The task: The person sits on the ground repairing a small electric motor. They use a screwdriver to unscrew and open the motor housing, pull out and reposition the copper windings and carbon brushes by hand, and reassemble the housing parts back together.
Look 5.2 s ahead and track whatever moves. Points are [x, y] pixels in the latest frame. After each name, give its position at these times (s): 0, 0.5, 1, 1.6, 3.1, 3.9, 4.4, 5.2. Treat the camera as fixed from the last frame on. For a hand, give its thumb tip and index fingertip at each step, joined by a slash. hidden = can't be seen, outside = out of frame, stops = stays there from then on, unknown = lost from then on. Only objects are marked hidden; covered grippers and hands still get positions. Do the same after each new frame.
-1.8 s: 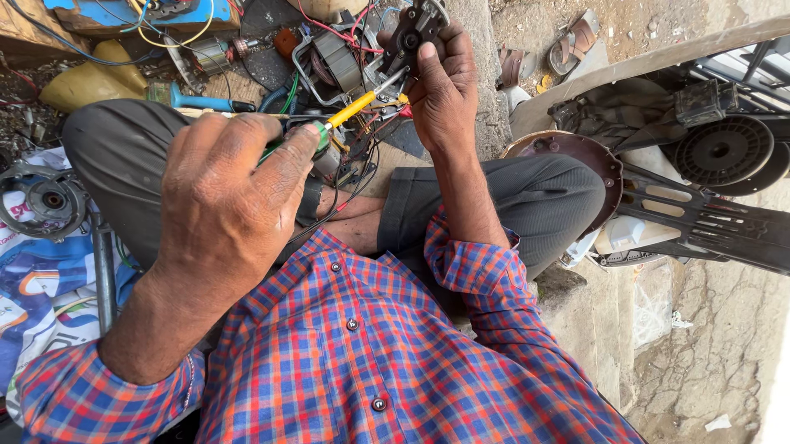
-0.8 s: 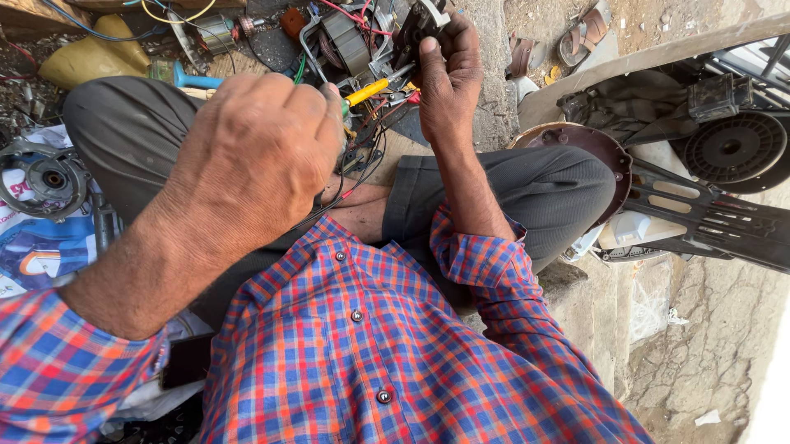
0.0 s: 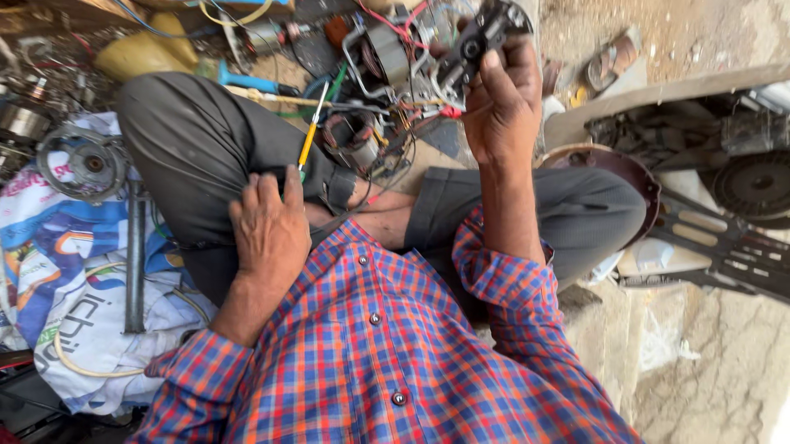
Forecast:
green-handled screwdriver with yellow sleeve: [302, 158] [313, 156] [325, 154] stops
metal motor housing bracket: [475, 44] [467, 66] [536, 50] [524, 44] [496, 70] [529, 52] [531, 45] [397, 153]
motor stator with copper windings: [351, 138] [351, 138] [351, 138] [351, 138] [351, 138] [351, 138] [337, 122] [337, 135]
left hand: [297, 197]/[290, 167] [413, 135]/[393, 72] [312, 91]/[308, 77] [287, 59]/[302, 52] [373, 165]/[374, 148] [395, 127]/[390, 121] [388, 112]/[384, 94] [311, 111]/[324, 119]
right hand: [489, 56]/[491, 29] [482, 79]/[500, 38] [523, 72]/[550, 23] [512, 76]/[533, 28] [524, 72]/[535, 49] [522, 68]/[542, 32] [515, 65]/[530, 31] [395, 147]/[393, 132]

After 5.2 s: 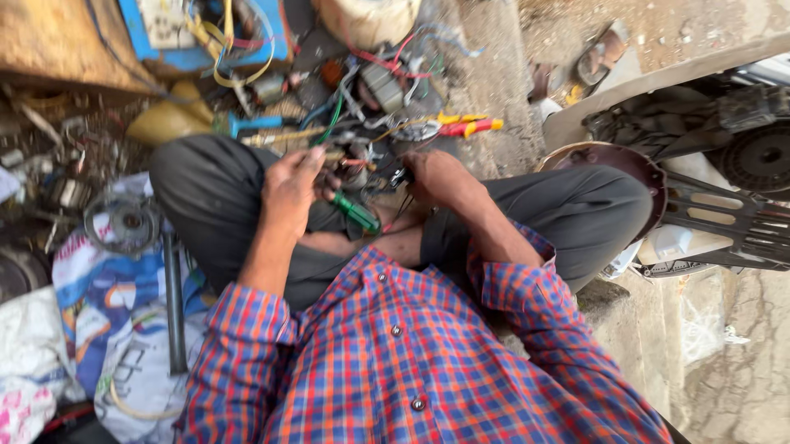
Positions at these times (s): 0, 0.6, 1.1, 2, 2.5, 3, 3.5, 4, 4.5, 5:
small brass carbon brush holder: [331, 157] [382, 143] [377, 143] [370, 155] [370, 160] [362, 146] [363, 148] [360, 146] [367, 155] [369, 155]
left hand: [319, 149]/[332, 154] [363, 147]/[365, 135] [364, 154]/[359, 130] [360, 156]/[360, 148] [363, 161]/[362, 154] [369, 157]/[362, 139] [369, 155]/[368, 137] [363, 156]/[360, 141] [355, 156]/[357, 151] [356, 157]/[358, 153]
right hand: [400, 171]/[397, 157] [387, 152]/[383, 130] [387, 155]/[388, 133] [378, 166]/[382, 142] [376, 173]/[381, 146] [373, 161]/[384, 146] [373, 155]/[379, 145] [369, 161]/[379, 146] [365, 168]/[375, 141] [364, 169]/[375, 144]

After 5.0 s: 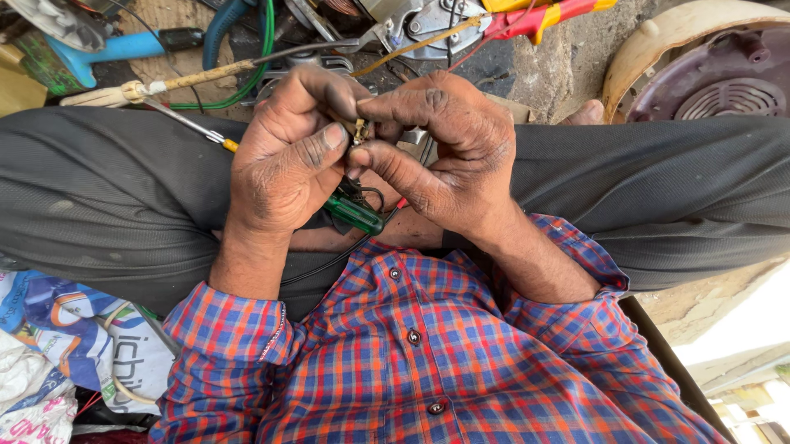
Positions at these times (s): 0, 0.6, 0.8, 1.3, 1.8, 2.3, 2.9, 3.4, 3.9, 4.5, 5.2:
green-handled screwdriver with yellow sleeve: [328, 202] [328, 202] [328, 202] [328, 202] [328, 202] [265, 174] [152, 272] [258, 289] [322, 279] [322, 197] [272, 152]
small brass carbon brush holder: [360, 128] [386, 91] [381, 100] [383, 118] [405, 82] [385, 90] [364, 138] [363, 139] hidden hidden [363, 127]
left hand: [335, 135]/[338, 119] [367, 133]/[360, 94] [376, 134]/[361, 104] [369, 134]/[357, 116] [293, 133]/[291, 102] [208, 196]/[218, 174] [304, 214]/[238, 209] [343, 200]/[303, 215] [380, 190]/[344, 207] [378, 194]/[367, 200] [319, 146]/[324, 137]
right hand: [354, 163]/[369, 112] [385, 132]/[409, 109] [399, 128]/[409, 119] [395, 140]/[389, 100] [402, 97]/[388, 66] [360, 107]/[351, 69] [336, 136]/[331, 125] [333, 143]/[327, 124] [337, 135]/[337, 117] [344, 136]/[339, 110] [395, 95]/[349, 44]

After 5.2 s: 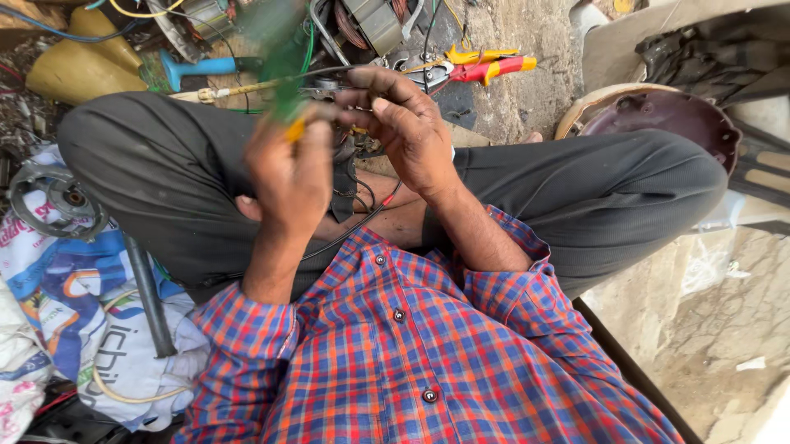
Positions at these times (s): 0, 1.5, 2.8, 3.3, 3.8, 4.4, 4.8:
green-handled screwdriver with yellow sleeve: [294, 126] [349, 102] [343, 150] [317, 139] [301, 145] [300, 149] [306, 142]
small brass carbon brush holder: [359, 127] [392, 131] [401, 125] [400, 131] [388, 150] [384, 159] [385, 145]
left hand: [327, 124]/[332, 114] [382, 130]/[376, 117] [376, 151]/[364, 137] [359, 156]/[355, 149] [350, 163]/[348, 156] [349, 171]/[345, 162] [351, 163]/[348, 155]
right hand: [383, 102]/[355, 72] [405, 134]/[401, 118] [396, 145]/[394, 106] [406, 144]/[410, 114] [378, 176]/[372, 150] [388, 170]/[387, 151] [382, 160]/[373, 134]

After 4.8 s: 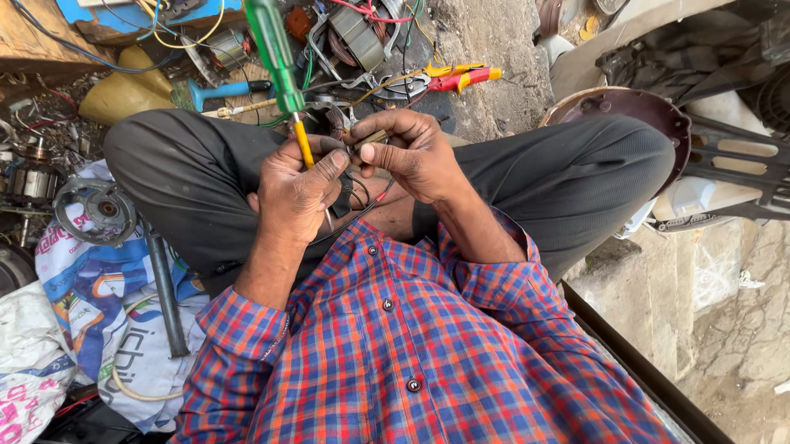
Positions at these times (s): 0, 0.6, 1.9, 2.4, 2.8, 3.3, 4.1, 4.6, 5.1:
green-handled screwdriver with yellow sleeve: [301, 132] [293, 135] [334, 173] [286, 151] [287, 149] [237, 160] [332, 240] [329, 237] [314, 231]
small brass carbon brush holder: [370, 139] [363, 145] hidden [364, 152] [352, 162] [405, 110] [403, 116] [403, 112] [405, 123]
left hand: [341, 155]/[340, 150] [332, 157]/[330, 144] [357, 174]/[340, 156] [337, 177]/[315, 161] [333, 174]/[309, 158] [280, 182]/[285, 171] [383, 203]/[364, 192] [382, 199]/[364, 192] [367, 196]/[355, 191]
right hand: [368, 152]/[360, 131] [361, 158]/[359, 123] [372, 168]/[360, 127] [370, 170]/[360, 134] [357, 185]/[361, 143] [416, 121]/[401, 97] [422, 121]/[397, 106] [421, 119]/[397, 105] [416, 132]/[403, 119]

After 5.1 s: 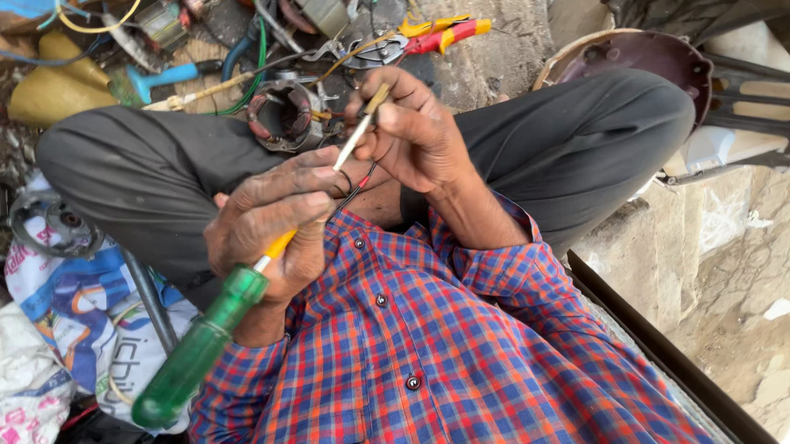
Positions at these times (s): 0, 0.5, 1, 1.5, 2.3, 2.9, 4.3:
green-handled screwdriver with yellow sleeve: [274, 249] [218, 195] [244, 157] [275, 149] [277, 166] [286, 158] [271, 162]
small brass carbon brush holder: [377, 99] [355, 103] [316, 119] [312, 135] [333, 131] [326, 118] hidden
left hand: [333, 200]/[317, 196] [277, 171]/[260, 161] [274, 156]/[254, 131] [326, 149]/[303, 126] [315, 150]/[292, 136] [305, 144]/[291, 130] [312, 143]/[290, 131]
right hand: [390, 109]/[373, 94] [360, 119]/[349, 93] [333, 119]/[326, 98] [335, 126]/[331, 119] [354, 105]/[342, 100] [344, 107]/[333, 93] [331, 139]/[322, 121]

